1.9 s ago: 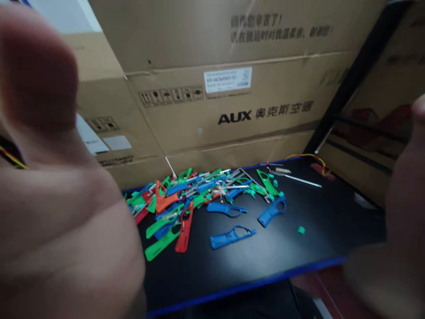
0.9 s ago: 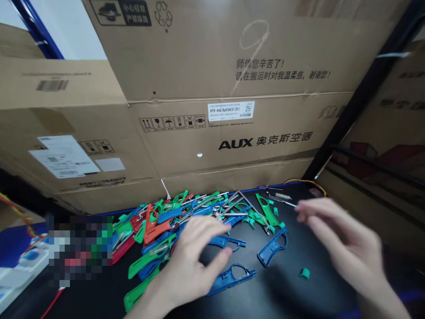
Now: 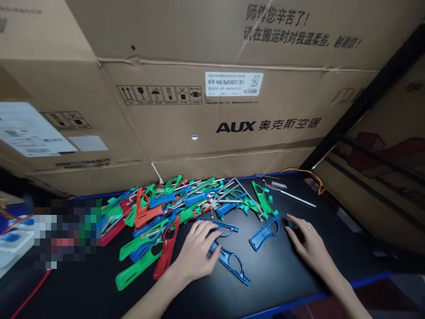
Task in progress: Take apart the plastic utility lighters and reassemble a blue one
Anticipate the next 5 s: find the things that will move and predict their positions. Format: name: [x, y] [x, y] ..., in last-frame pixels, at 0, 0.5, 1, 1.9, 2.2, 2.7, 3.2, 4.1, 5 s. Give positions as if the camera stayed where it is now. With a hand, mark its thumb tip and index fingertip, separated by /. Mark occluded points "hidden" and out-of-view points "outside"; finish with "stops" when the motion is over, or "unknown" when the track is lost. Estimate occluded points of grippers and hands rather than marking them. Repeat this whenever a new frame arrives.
blue lighter shell half, open side up: [228, 261] [215, 264] [216, 266] [225, 285] [233, 262] [229, 254] stops
blue lighter shell half, outer side up: [222, 227] [223, 226] [225, 224] [193, 243] [193, 234] [193, 232] [188, 232] [190, 232] [191, 250]
metal nozzle tube with wires: [296, 198] [296, 198] [296, 198] [296, 198] [296, 198] [296, 198] [284, 189] [290, 194] [282, 192]
left hand: [218, 246]/[224, 237] [217, 244]/[219, 233] [216, 244]/[220, 230] [196, 265]/[200, 253] [217, 263]/[219, 252] [227, 253]/[233, 236] [227, 251]/[229, 235] [228, 253]/[231, 239] [224, 245]/[227, 229]
right hand: [287, 230]/[286, 217] [289, 227]/[288, 216] [229, 250]/[225, 236] [227, 271]/[219, 280] [234, 239]/[222, 245] [267, 188]/[264, 184] [286, 189]/[284, 188] [291, 189]/[289, 183] [279, 190]/[276, 188]

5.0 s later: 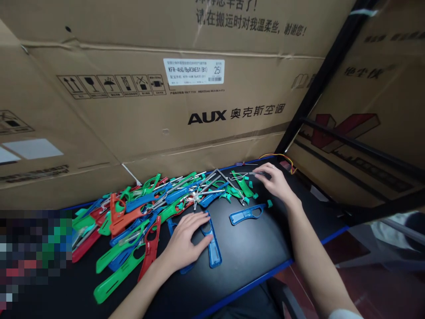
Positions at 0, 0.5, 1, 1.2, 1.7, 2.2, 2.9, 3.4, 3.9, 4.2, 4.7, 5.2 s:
blue lighter shell half, open side up: [211, 240] [211, 240] [213, 239] [203, 251] [196, 255] [188, 258] [195, 244] [203, 253] [197, 252] [198, 250] [199, 248] [204, 243]
blue lighter shell half, outer side up: [177, 245] [183, 255] [180, 253] [181, 258] [177, 261] [178, 234] [188, 223] stops
blue lighter casing: [246, 214] [246, 214] [246, 214] [246, 214] [246, 214] [246, 214] [255, 211] stops
metal nozzle tube with wires: [256, 175] [223, 203] [224, 210] [222, 215] [216, 225] [209, 233] [226, 232] [222, 241] [212, 241] [211, 243] [213, 240] [218, 233]
left hand: [209, 235]/[211, 219] [200, 223]/[206, 216] [206, 236]/[211, 229] [206, 244]/[207, 237] [206, 247]/[204, 241] [189, 253]/[186, 244] [202, 250]/[200, 240] [215, 267]/[210, 238] [196, 253]/[201, 248] [195, 255]/[201, 250] [198, 251]/[203, 247] [205, 243]/[208, 241]
right hand: [256, 174]/[253, 173] [227, 200]/[224, 201] [227, 204]/[224, 207] [226, 208]/[221, 212] [223, 216]/[216, 221] [219, 224]/[211, 228] [233, 228]/[227, 228] [230, 235]/[223, 236] [221, 233]/[214, 232] [220, 237]/[213, 237] [223, 235]/[214, 235] [227, 230]/[219, 229]

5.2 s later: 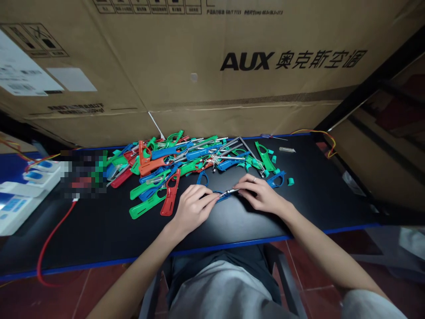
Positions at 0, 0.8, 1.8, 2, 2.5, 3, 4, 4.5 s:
blue lighter shell half, open side up: [216, 198] [214, 198] [214, 200] [214, 199] [207, 202] [207, 201] stops
blue lighter shell half, outer side up: [202, 181] [202, 181] [202, 181] [202, 181] [202, 181] [198, 181] [189, 187] [190, 183]
metal nozzle tube with wires: [233, 191] [229, 194] [232, 194] [232, 194] [232, 194] [233, 194] [232, 196] [253, 192]
left hand: [216, 199]/[220, 198] [214, 202]/[218, 201] [217, 201]/[220, 201] [217, 201]/[220, 201] [210, 207]/[212, 199] [205, 200]/[207, 195] [213, 202]/[215, 203] [212, 201]/[215, 203]
right hand: [240, 193]/[232, 191] [229, 198]/[223, 191] [234, 195]/[230, 194] [234, 196]/[229, 194] [234, 196]/[230, 194] [234, 196]/[230, 194] [227, 201]/[223, 193] [224, 202]/[223, 202]

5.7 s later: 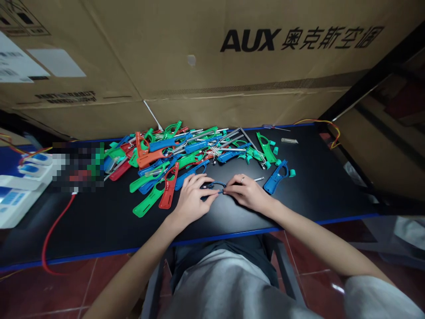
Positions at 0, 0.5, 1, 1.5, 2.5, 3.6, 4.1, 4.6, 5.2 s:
metal nozzle tube with wires: [254, 181] [252, 180] [250, 179] [243, 183] [242, 187] [242, 187] [242, 187] [242, 187] [231, 186]
green lighter trigger: [249, 159] [249, 159] [249, 159] [249, 159] [241, 161] [201, 179] [202, 178] [204, 181] [214, 187]
left hand: [215, 193]/[219, 194] [215, 194]/[218, 196] [215, 194]/[219, 195] [215, 194]/[218, 195] [208, 192]/[210, 185] [197, 183]/[201, 177] [195, 184]/[200, 181] [199, 185]/[200, 182] [209, 188]/[210, 187]
right hand: [226, 193]/[223, 193] [229, 194]/[222, 193] [227, 192]/[220, 191] [236, 190]/[229, 187] [247, 168]/[246, 167] unknown

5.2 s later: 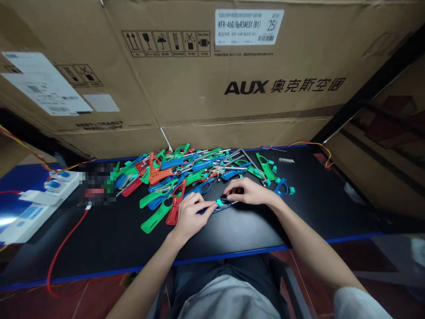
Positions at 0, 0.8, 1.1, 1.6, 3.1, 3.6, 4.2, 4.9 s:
metal nozzle tube with wires: [236, 202] [246, 200] [247, 199] [250, 195] [257, 197] stops
green lighter trigger: [220, 203] [221, 203] [217, 200] [221, 202] [217, 216] stops
left hand: [215, 204]/[216, 203] [218, 205]/[217, 206] [213, 202]/[214, 203] [217, 204]/[217, 206] [212, 215]/[210, 217] [210, 206]/[210, 208] [212, 203]/[211, 204] [213, 205]/[210, 208]
right hand: [226, 199]/[223, 196] [231, 207]/[227, 206] [230, 207]/[229, 207] [229, 205]/[228, 206] stops

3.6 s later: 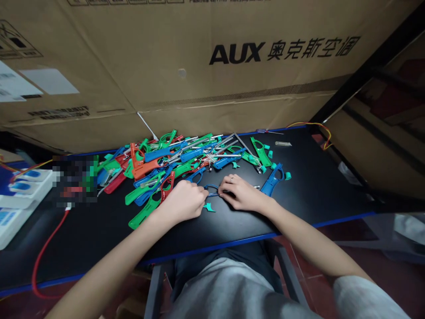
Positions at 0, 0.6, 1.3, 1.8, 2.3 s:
left hand: [202, 198]/[202, 199] [203, 195]/[203, 195] [205, 197]/[203, 200] [207, 195]/[206, 198] [209, 195]/[211, 195]

